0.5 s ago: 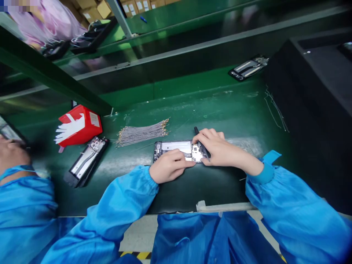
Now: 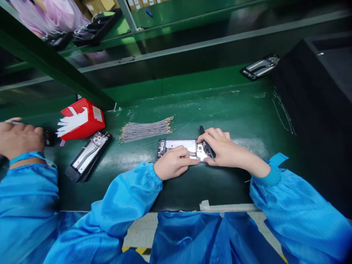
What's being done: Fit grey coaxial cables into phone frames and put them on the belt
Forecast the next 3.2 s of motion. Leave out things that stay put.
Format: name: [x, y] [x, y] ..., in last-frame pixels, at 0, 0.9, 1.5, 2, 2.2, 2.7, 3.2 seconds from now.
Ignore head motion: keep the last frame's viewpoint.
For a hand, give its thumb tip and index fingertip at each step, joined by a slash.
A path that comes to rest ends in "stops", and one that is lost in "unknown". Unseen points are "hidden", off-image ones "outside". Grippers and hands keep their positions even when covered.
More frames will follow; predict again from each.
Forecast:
black tweezers: [207, 142] [205, 143] [204, 143] [200, 146] [201, 147] [198, 149] [197, 148]
black phone frame: [184, 150] [185, 151] [180, 154] [175, 157] [173, 157] stops
left hand: [231, 161]/[240, 162] [230, 162]/[239, 162] [231, 161]/[236, 164] [231, 161]/[235, 165] [230, 158]/[234, 161] [230, 158]/[232, 160] [229, 159]/[231, 162]
right hand: [248, 156]/[241, 143] [248, 156]/[241, 144] [241, 156]/[240, 143] stops

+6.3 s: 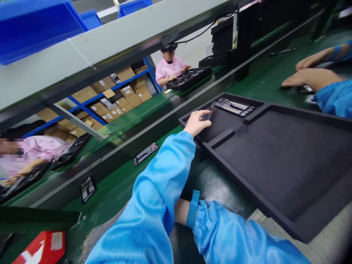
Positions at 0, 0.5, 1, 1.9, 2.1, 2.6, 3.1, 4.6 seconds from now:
black tweezers: hidden hidden hidden [150, 258] [159, 246] [152, 254] [156, 240] [159, 237]
black phone frame: [208, 114] [226, 124] [179, 147] [167, 244] [177, 235] [170, 238] [177, 234] [177, 232]
left hand: [248, 123]/[251, 112] [270, 136]/[264, 127] [207, 157]/[215, 148] [163, 232]/[166, 229] [162, 232]/[165, 229] [174, 227]/[177, 227] [188, 230]/[191, 232] [188, 231]/[190, 233]

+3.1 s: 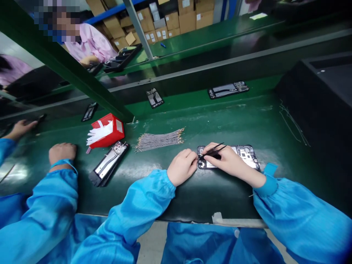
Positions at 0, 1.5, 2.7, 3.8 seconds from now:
black tweezers: [213, 151] [215, 150] [215, 159] [248, 150]
black phone frame: [228, 157] [229, 156] [228, 155] [207, 159]
left hand: [237, 159]/[238, 162] [237, 160]/[237, 162] [238, 160]/[238, 162] [247, 179]/[243, 179]
right hand: [247, 155]/[244, 155] [246, 155]/[245, 155] [246, 160]/[244, 162] [278, 155]/[278, 157]

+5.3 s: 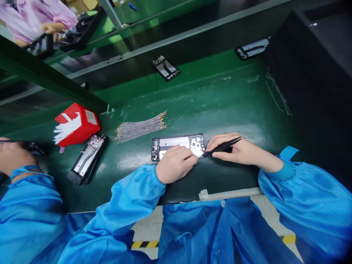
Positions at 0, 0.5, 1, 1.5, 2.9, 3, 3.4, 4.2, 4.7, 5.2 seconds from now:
black tweezers: [223, 147] [223, 147] [223, 151] [225, 158] [232, 153] [232, 153] [232, 153] [234, 163] [218, 142] [207, 146]
left hand: [237, 159]/[234, 161] [237, 158]/[234, 160] [237, 159]/[234, 161] [237, 159]/[235, 161] [236, 158]/[235, 160] [236, 158]/[235, 160] [236, 158]/[235, 161] [237, 159]/[236, 160] [237, 155]/[236, 157] [235, 152]/[238, 153]
right hand: [255, 154]/[251, 152] [255, 154]/[251, 152] [255, 156]/[251, 155] [255, 160]/[250, 160] [255, 155]/[250, 154] [255, 155]/[250, 154] [255, 156]/[250, 154] [255, 160]/[249, 161] [252, 145]/[244, 142] [244, 150]/[237, 143]

